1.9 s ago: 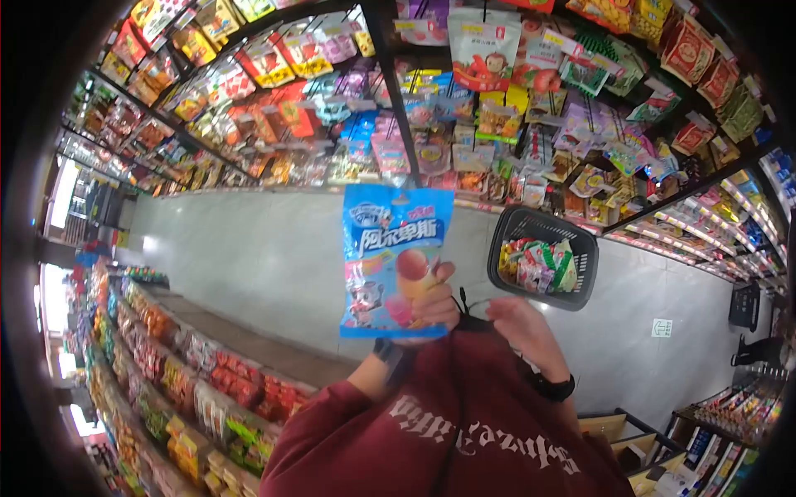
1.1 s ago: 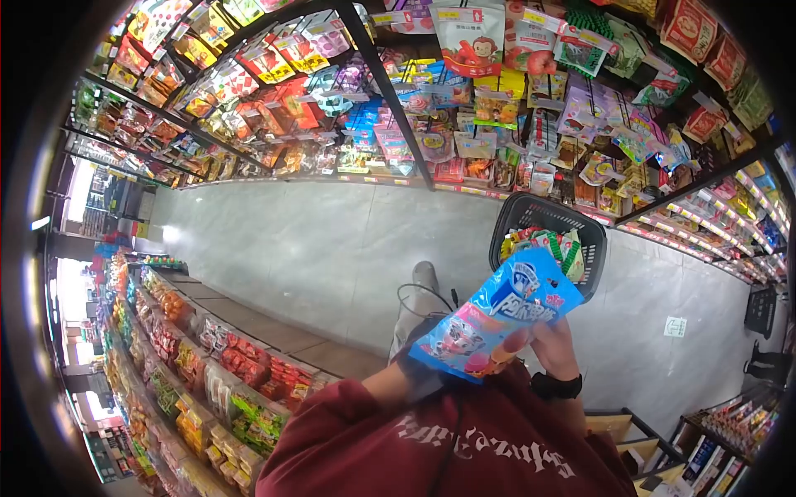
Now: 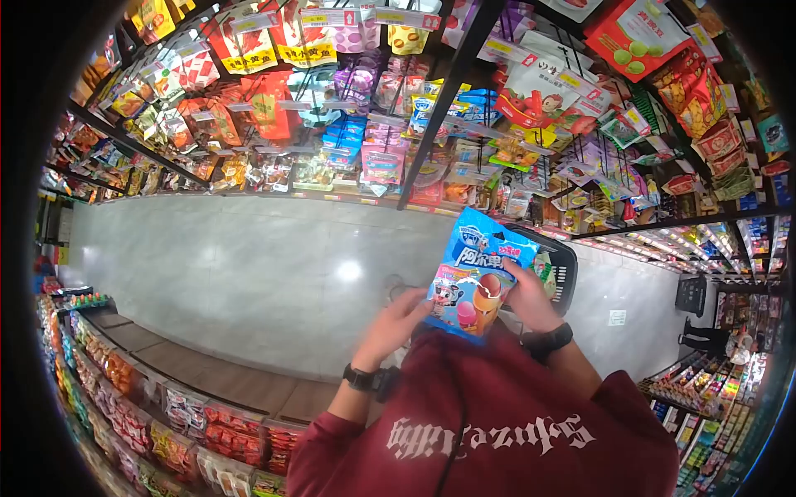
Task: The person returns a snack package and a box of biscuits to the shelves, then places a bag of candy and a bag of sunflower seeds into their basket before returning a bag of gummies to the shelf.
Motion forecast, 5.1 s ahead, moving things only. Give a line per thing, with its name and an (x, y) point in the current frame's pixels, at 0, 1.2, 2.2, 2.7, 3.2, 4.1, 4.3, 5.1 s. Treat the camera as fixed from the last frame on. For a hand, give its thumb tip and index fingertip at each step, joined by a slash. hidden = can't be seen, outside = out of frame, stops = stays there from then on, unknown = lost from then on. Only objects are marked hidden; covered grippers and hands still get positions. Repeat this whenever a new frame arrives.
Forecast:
blue Alpenliebe candy bag: (479, 275) (488, 169) (455, 179) (449, 182) (470, 173) (468, 152) (467, 150) (465, 139)
left hand: (430, 304)/(434, 298) (501, 159)/(481, 137) (431, 152)/(427, 162) (430, 154)/(424, 162) (458, 149)/(454, 154) (459, 128)/(462, 135) (456, 127)/(459, 134) (457, 127)/(462, 129)
right hand: (508, 260)/(496, 249) (530, 149)/(517, 148) (461, 166)/(465, 169) (458, 171)/(465, 175) (482, 161)/(485, 163) (500, 134)/(496, 132) (501, 130)/(496, 130) (500, 120)/(499, 118)

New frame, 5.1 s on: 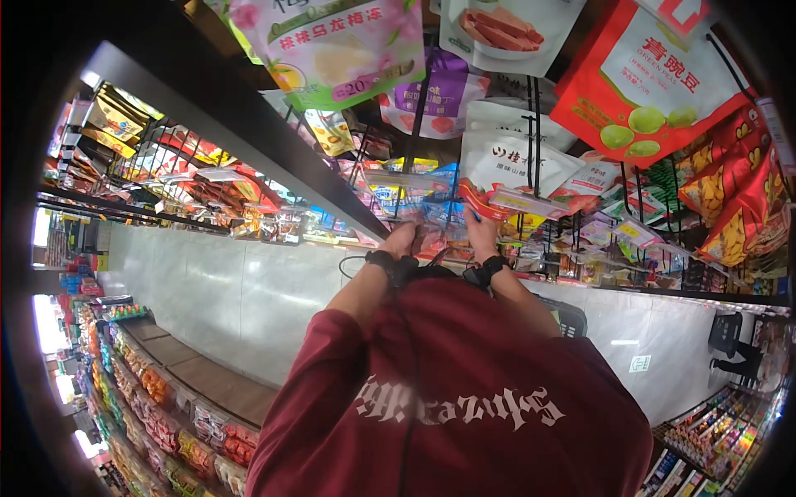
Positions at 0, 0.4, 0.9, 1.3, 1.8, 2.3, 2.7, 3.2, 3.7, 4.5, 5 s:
left hand: (418, 219)/(427, 219) (420, 225)/(434, 229) (383, 256)/(399, 262) (305, 281)/(315, 280) (335, 362)/(337, 353) (306, 391)/(305, 385) (319, 343)/(321, 339) (330, 366)/(333, 366) (386, 342)/(386, 340) (479, 297)/(474, 297) (539, 328)/(537, 326)
right hand: (466, 209)/(469, 203) (466, 208)/(474, 198) (470, 257)/(463, 254) (483, 377)/(486, 377) (490, 411)/(490, 405) (468, 432)/(467, 428) (460, 447)/(458, 443) (449, 470)/(447, 469) (521, 425)/(519, 421) (548, 432)/(547, 430) (549, 356)/(547, 356)

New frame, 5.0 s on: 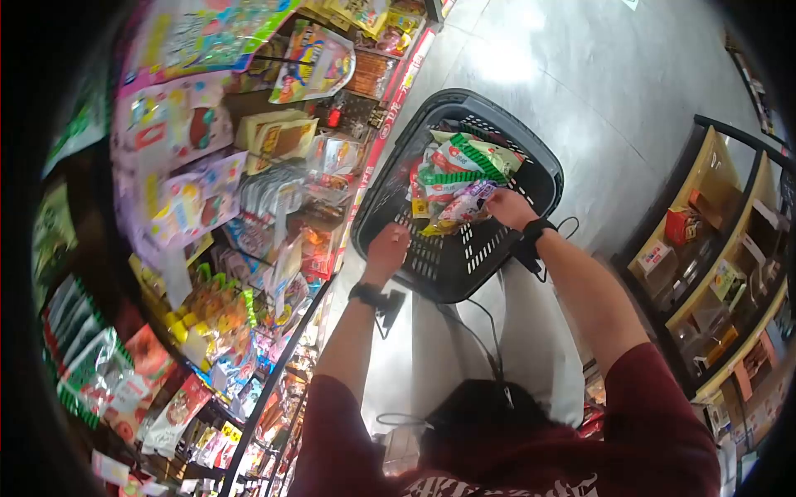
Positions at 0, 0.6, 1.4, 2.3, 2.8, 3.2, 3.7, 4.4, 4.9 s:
green and white seed bag: (448, 188) (455, 194) (418, 322) outside outside outside outside outside hidden
left hand: (406, 235)/(405, 232) (441, 192)/(442, 182) (390, 381)/(392, 374) outside outside outside outside outside unknown
right hand: (489, 203)/(491, 202) (477, 196)/(474, 195) (459, 333)/(483, 315) outside outside outside outside outside unknown

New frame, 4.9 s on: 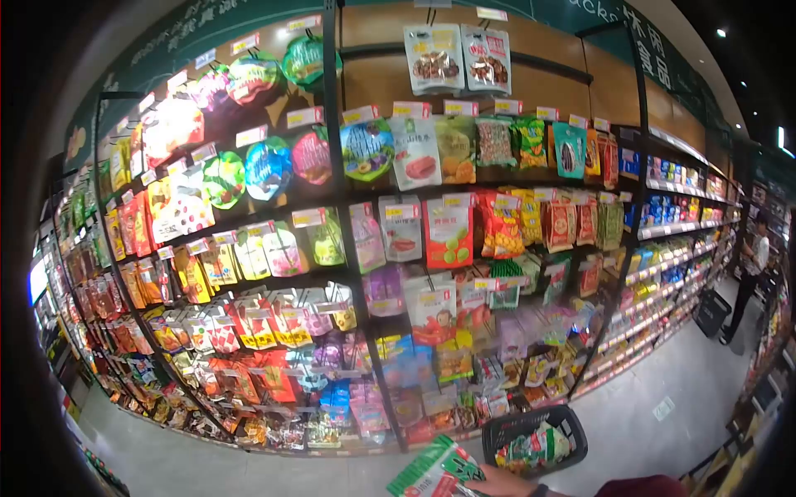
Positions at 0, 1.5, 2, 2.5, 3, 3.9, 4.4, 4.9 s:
green and white seed bag: hidden (376, 406) (343, 438) (374, 461) (510, 484) (627, 445) (621, 405) (669, 383)

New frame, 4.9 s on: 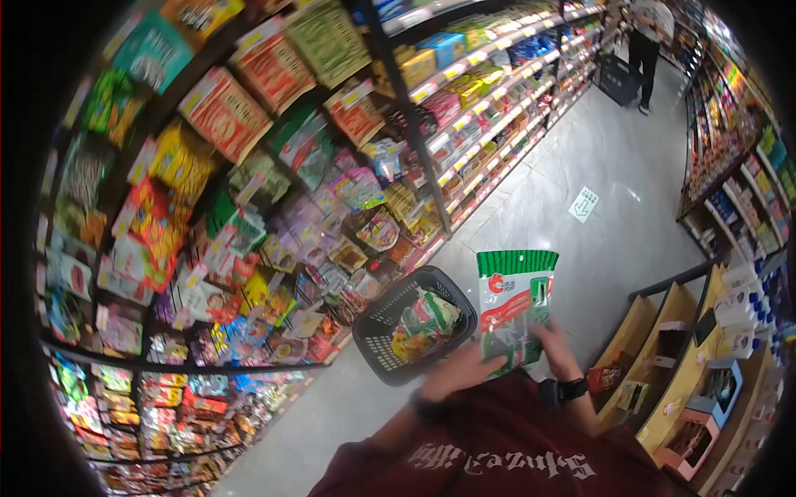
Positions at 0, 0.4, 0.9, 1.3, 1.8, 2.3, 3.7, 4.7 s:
green and white seed bag: (514, 308) (570, 251) (542, 172) (472, 160) (436, 150) (381, 162) (329, 164) (314, 154)
left hand: (501, 360)/(499, 341) (570, 306)/(560, 286) (537, 213)/(529, 208) (482, 184)/(473, 185) (449, 173)/(433, 177) (390, 183)/(378, 187) (336, 190)/(329, 191) (330, 228)/(329, 231)
right hand: (532, 324)/(530, 316) (586, 262)/(580, 258) (558, 185)/(553, 186) (494, 162)/(491, 164) (459, 136)/(451, 142) (397, 142)/(395, 149) (347, 144)/(344, 151) (347, 146)/(346, 153)

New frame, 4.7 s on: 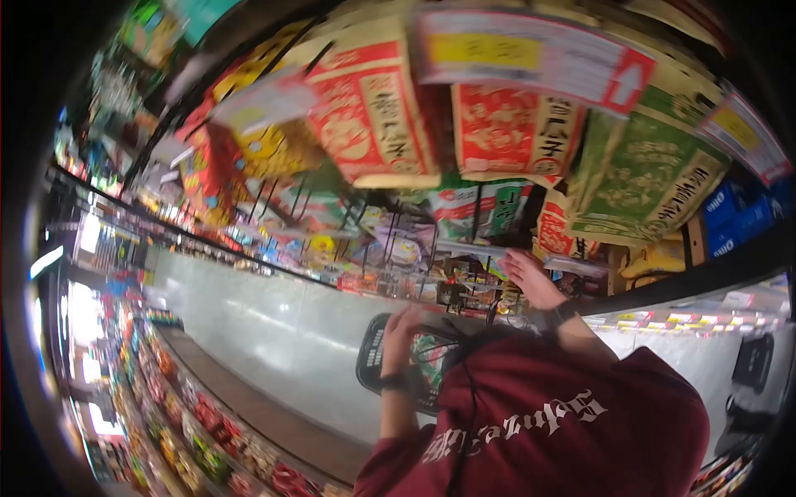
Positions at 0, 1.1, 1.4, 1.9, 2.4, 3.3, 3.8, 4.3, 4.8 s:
green and white seed bag: (429, 357) (429, 357) (429, 357) (429, 357) (429, 357) (429, 357) (429, 357) (429, 356) (405, 361)
left hand: (410, 316)/(409, 309) (426, 401)/(430, 401) (442, 451)/(444, 450) (438, 489)/(441, 491) outside (383, 463)/(387, 462) (404, 393)/(406, 394) (431, 378)/(433, 378) (401, 372)/(404, 372)
right hand: (514, 253)/(508, 252) (617, 396)/(615, 398) (598, 464)/(596, 463) (590, 429)/(588, 427) outside (404, 370)/(400, 370) (432, 360)/(433, 362) (440, 362)/(441, 350) (419, 362)/(431, 356)

